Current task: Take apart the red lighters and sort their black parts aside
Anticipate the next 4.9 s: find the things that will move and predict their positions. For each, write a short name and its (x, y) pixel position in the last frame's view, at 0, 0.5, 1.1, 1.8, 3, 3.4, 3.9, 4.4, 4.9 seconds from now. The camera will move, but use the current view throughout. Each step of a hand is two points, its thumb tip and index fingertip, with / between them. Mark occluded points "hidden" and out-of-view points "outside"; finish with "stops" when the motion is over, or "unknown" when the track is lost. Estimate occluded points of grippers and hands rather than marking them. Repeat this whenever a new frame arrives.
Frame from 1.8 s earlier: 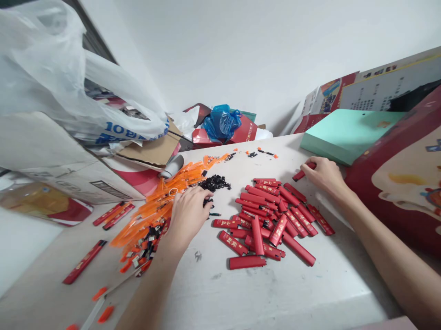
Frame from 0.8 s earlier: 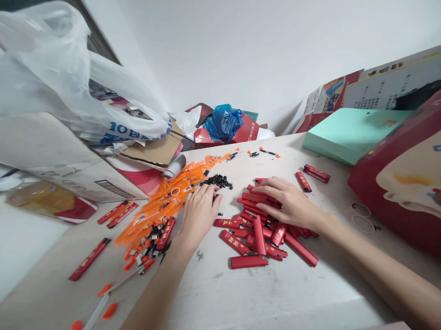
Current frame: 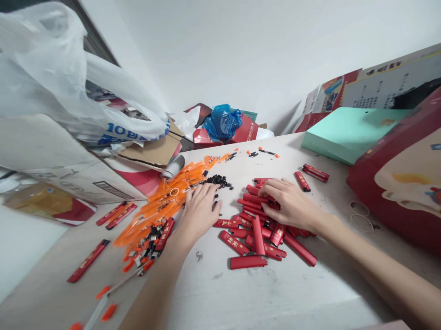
small black lighter part: hidden hidden (208, 198) (236, 196) (245, 198) (246, 199) (246, 199) hidden hidden
left hand: (219, 200)/(221, 189) (215, 203)/(218, 201) (216, 197)/(218, 192) (239, 202)/(240, 194) (243, 202)/(242, 194) (245, 204)/(242, 196) (246, 205)/(246, 196) (231, 194)/(235, 187) (217, 205)/(220, 204)
right hand: (267, 203)/(263, 202) (267, 207)/(261, 202) (270, 205)/(271, 204) (266, 200)/(265, 199) (259, 208)/(246, 194) (256, 210)/(248, 200) (255, 209)/(248, 197) (257, 207)/(250, 194) (259, 203)/(253, 192)

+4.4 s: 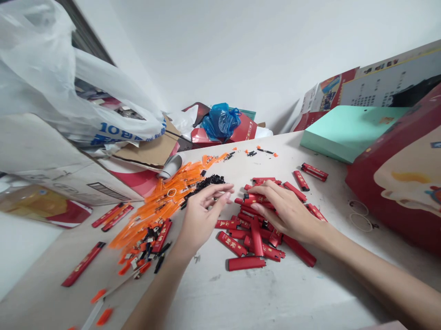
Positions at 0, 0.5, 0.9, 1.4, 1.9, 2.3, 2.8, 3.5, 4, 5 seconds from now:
red lighter: (256, 198) (259, 195) (259, 195) (258, 196) (255, 201) (254, 202) (253, 203) (255, 201) (255, 201) (253, 208)
small black lighter part: hidden hidden (218, 204) (225, 199) (240, 200) (241, 201) hidden hidden (245, 199) (243, 208)
left hand: (229, 195)/(233, 188) (215, 205)/(218, 205) (219, 206)/(220, 207) (223, 204)/(226, 202) (243, 207)/(239, 200) (244, 207)/(238, 205) (242, 208)/(243, 207) (244, 208)/(246, 201) (242, 206)/(243, 197) (242, 209)/(241, 205)
right hand: (255, 207)/(248, 195) (257, 204)/(251, 192) (256, 203)/(251, 193) (255, 205)/(249, 194) (253, 211)/(247, 201) (253, 211)/(247, 202) (252, 211)/(245, 203) (253, 210)/(249, 202) (254, 209)/(249, 201) (252, 217)/(244, 209)

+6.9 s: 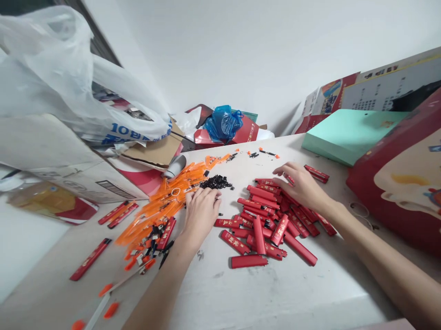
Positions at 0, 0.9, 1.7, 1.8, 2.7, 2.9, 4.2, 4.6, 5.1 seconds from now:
red lighter: hidden (267, 191) (265, 191) (265, 191) (269, 193) (266, 194) (267, 207) (268, 207) (277, 190)
small black lighter part: hidden hidden (207, 194) (206, 193) (231, 195) (241, 196) (255, 204) (258, 205) hidden
left hand: (219, 199)/(221, 199) (214, 192)/(212, 188) (212, 193)/(213, 192) (211, 191)/(212, 189) (240, 198)/(242, 193) (244, 201)/(238, 191) (257, 210)/(253, 206) (255, 208)/(257, 205) (215, 198)/(218, 199)
right hand: (276, 179)/(274, 176) (264, 197)/(265, 196) (263, 194)/(260, 192) (263, 194)/(260, 192) (260, 200)/(253, 196) (260, 201)/(251, 186) (264, 211)/(262, 206) (266, 209)/(266, 205) (270, 192)/(271, 181)

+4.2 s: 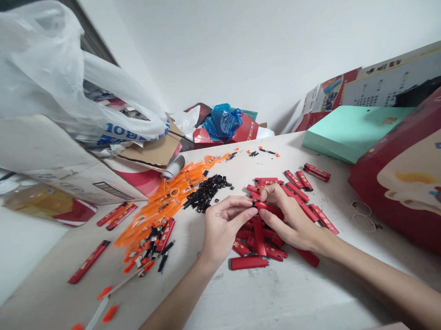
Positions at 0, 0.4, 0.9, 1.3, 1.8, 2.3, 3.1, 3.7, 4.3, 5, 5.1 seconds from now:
red lighter: (267, 208) (268, 208) (279, 190) (274, 199) (272, 200) (270, 202) (269, 206) (265, 204) (265, 207) (270, 205) (270, 204)
left hand: (257, 211)/(253, 207) (255, 209)/(257, 205) (214, 199)/(217, 199) (218, 200)/(219, 204) (221, 198)/(224, 196) (241, 197)/(249, 195) (247, 203)/(245, 198) (244, 201)/(242, 193) (243, 201)/(242, 195) (246, 207)/(252, 195) (246, 207)/(252, 194)
right hand: (264, 212)/(262, 206) (266, 210)/(266, 206) (270, 192)/(271, 181) (262, 199)/(261, 188) (257, 202)/(257, 193) (260, 202)/(251, 201) (259, 209)/(252, 201) (256, 209)/(248, 201) (254, 212)/(251, 208) (256, 206)/(257, 214) (256, 206)/(258, 215)

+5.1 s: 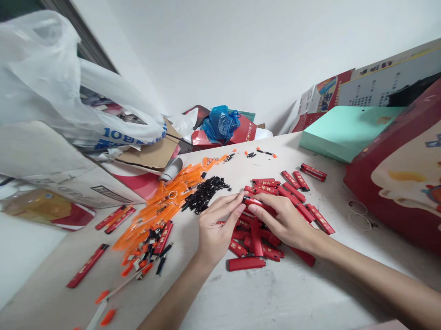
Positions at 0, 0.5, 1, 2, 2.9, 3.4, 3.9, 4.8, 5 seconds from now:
red lighter: (259, 206) (257, 206) (289, 170) (287, 181) stops
red lighter: hidden hidden hidden (267, 193) (266, 192) (258, 195) (255, 200) stops
left hand: (242, 208)/(248, 196) (245, 211)/(250, 198) (218, 200)/(219, 188) (221, 194)/(223, 192) (219, 195)/(221, 196) (220, 193)/(219, 195) (235, 196)/(233, 195) (240, 199)/(238, 197) (241, 200)/(237, 198)
right hand: (252, 207)/(254, 216) (252, 209)/(248, 213) (285, 166)/(285, 171) (263, 195)/(263, 194) (265, 195)/(264, 196) (255, 204)/(250, 198) (253, 210)/(248, 200) stops

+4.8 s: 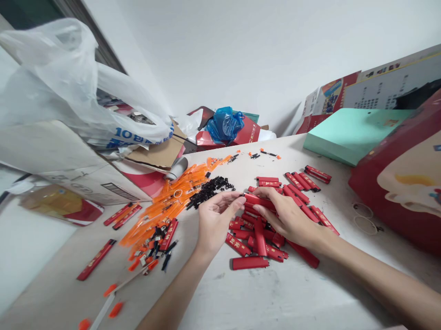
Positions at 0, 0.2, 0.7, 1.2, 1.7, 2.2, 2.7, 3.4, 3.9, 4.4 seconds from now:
red lighter: (259, 202) (259, 202) (259, 203) (260, 203) (263, 199) (267, 194) (265, 195) (261, 199) stops
left hand: (245, 199)/(242, 196) (246, 199)/(242, 197) (247, 202)/(244, 201) (250, 204)/(249, 200) (247, 200)/(248, 194) (227, 199)/(238, 191) (233, 200)/(239, 197) (238, 196)/(238, 193) (245, 202)/(247, 193) (244, 202)/(245, 195)
right hand: (258, 209)/(253, 199) (257, 209)/(253, 199) (257, 209)/(252, 198) (258, 209)/(251, 201) (260, 204)/(254, 196) (262, 198)/(259, 190) (259, 200)/(257, 192) (258, 205)/(250, 196) stops

